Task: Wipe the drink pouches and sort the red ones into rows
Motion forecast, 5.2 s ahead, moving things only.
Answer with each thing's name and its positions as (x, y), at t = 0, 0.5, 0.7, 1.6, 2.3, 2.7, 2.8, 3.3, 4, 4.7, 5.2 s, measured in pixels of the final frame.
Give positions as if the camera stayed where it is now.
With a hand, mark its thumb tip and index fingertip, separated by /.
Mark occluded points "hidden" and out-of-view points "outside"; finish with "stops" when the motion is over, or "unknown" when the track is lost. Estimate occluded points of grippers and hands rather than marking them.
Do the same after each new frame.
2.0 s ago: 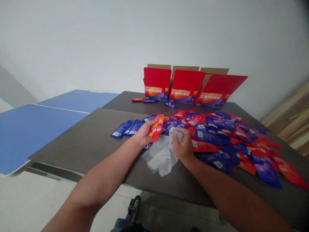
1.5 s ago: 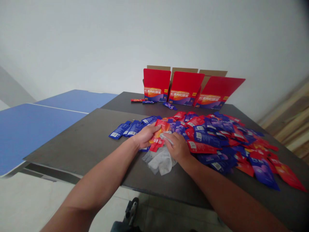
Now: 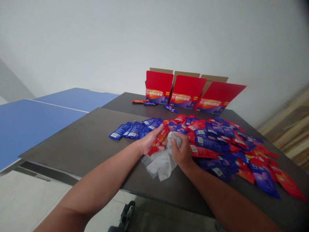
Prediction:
white wiping cloth: (164, 161) (163, 163) (162, 162) (156, 165) (155, 164) (151, 157) (152, 153) (152, 154) (159, 164) (162, 162) (162, 160)
red drink pouch: (159, 140) (158, 141) (158, 141) (180, 127) (182, 131) stops
purple drink pouch: (171, 109) (171, 109) (171, 109) (171, 109) (171, 109) (171, 109) (173, 109) (170, 106) (160, 126) (161, 142) (157, 135)
right hand: (173, 141)/(174, 136) (170, 143)/(172, 139) (173, 139)/(176, 136) (155, 156)/(152, 152) (156, 156)/(153, 152) (156, 160)/(155, 156) (156, 160)/(154, 156) (157, 159)/(155, 155) (162, 149)/(159, 143) (170, 140)/(168, 135) (172, 143)/(171, 134)

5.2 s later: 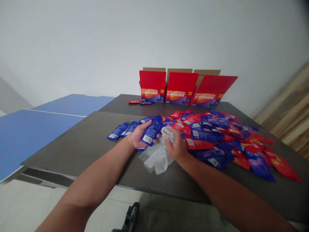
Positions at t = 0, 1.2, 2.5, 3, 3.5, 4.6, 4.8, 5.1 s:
purple drink pouch: (152, 131) (153, 132) (146, 123) (156, 132) (156, 137) (156, 143) (155, 138) (144, 122)
left hand: (152, 121)/(163, 128) (157, 123)/(163, 131) (149, 119)/(152, 118) (158, 124)/(163, 123) (160, 127)/(165, 129) (163, 130)/(170, 133) (165, 139)/(168, 131) (150, 119)/(153, 114)
right hand: (167, 138)/(166, 129) (169, 137)/(169, 129) (170, 135)/(170, 128) (161, 140)/(158, 136) (170, 131)/(169, 128) (166, 135)/(163, 125) (169, 132)/(169, 121) (164, 142)/(158, 135)

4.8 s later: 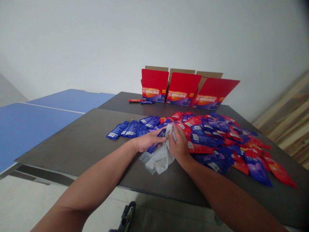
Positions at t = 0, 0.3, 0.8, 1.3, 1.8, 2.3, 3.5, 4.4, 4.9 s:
white wiping cloth: (161, 157) (157, 159) (154, 159) (154, 159) (153, 160) (153, 159) (153, 160) (157, 161) (157, 162)
purple drink pouch: (157, 140) (147, 123) (155, 122) (166, 123) (160, 127) (160, 127) (160, 127) hidden hidden
purple drink pouch: (147, 102) (147, 102) (147, 102) (147, 102) (147, 102) (147, 102) (150, 102) (154, 132) (154, 134)
left hand: (167, 140)/(170, 133) (152, 120)/(155, 114) (154, 121)/(153, 111) (169, 126)/(163, 119) (145, 111)/(144, 113) (145, 109)/(142, 105) (150, 107)/(149, 105) (153, 127)/(162, 130) (152, 128)/(164, 132)
right hand: (171, 133)/(171, 122) (165, 144)/(159, 136) (160, 154)/(153, 153) (158, 154)/(152, 151) (159, 154)/(152, 152) (162, 156)/(152, 151) (159, 156)/(151, 151) (161, 143)/(157, 136) (162, 145)/(156, 139)

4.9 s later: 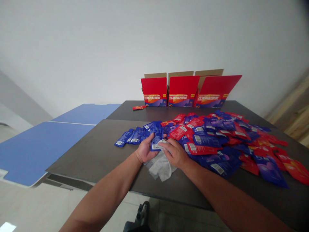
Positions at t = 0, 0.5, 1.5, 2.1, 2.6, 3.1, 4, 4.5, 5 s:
purple drink pouch: (157, 139) (157, 141) (159, 141) (161, 147) (159, 141) (159, 143) (153, 124) (192, 116) hidden
left hand: (154, 134)/(165, 137) (155, 134)/(166, 139) (157, 132)/(167, 142) (166, 135)/(169, 146) (160, 135)/(168, 135) (160, 135)/(169, 132) (157, 127)/(157, 119) (190, 118)/(190, 116) (153, 112)/(154, 114)
right hand: (164, 150)/(159, 144) (163, 150)/(158, 147) (162, 156)/(155, 153) (170, 140)/(168, 133) (173, 140)/(172, 134) (167, 146)/(162, 142) (163, 149)/(158, 146) stops

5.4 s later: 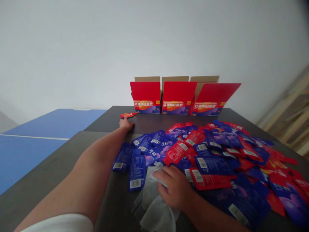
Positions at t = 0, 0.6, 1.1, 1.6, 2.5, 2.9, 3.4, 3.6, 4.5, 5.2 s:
white wiping cloth: (154, 205) (153, 182) (152, 192) (155, 203) (157, 212) (162, 205) (160, 208) (158, 215) (165, 197) (157, 207)
red drink pouch: (128, 115) (132, 115) (137, 121) (140, 124) (152, 178) (153, 188) (148, 177) (151, 174) (157, 190) (146, 165)
left hand: (134, 124)/(128, 119) (137, 117)/(128, 113) (141, 122)/(135, 121) (142, 127)/(138, 129) (150, 156)/(162, 164) (156, 163)/(164, 170) (148, 153)/(158, 165) (150, 154)/(161, 168) (162, 168)/(167, 181) (148, 156)/(158, 148)
right hand: (161, 183)/(153, 178) (164, 187)/(152, 181) (161, 184)/(152, 179) (159, 180)/(151, 174) (158, 183)/(153, 174) (166, 166)/(166, 161) (166, 171)/(165, 162) (157, 183)/(150, 178) (173, 157)/(175, 151) (157, 182)/(153, 176)

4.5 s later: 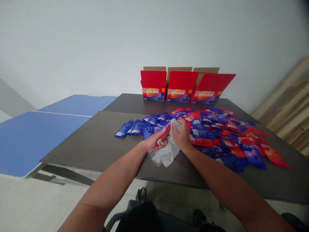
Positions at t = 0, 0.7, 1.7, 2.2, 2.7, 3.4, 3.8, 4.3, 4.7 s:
white wiping cloth: (168, 149) (162, 152) (164, 149) (164, 154) (166, 150) (163, 153) stops
red drink pouch: (164, 135) (157, 125) (159, 127) (162, 134) (163, 135) (161, 130) (162, 133) (155, 127) (160, 135)
left hand: (166, 130)/(170, 138) (157, 123)/(164, 120) (160, 125)/(163, 122) (164, 126)/(168, 133) (163, 139)/(171, 130) (162, 126)/(166, 122) (164, 129)/(168, 124) (157, 121)/(162, 122) (165, 126)/(170, 127)
right hand: (174, 124)/(176, 121) (163, 139)/(160, 135) (172, 128)/(173, 124) (165, 136)/(164, 132) (174, 126)/(176, 124) (164, 135)/(164, 131) (172, 127)/(173, 124) (170, 131)/(169, 126) (168, 131)/(169, 128)

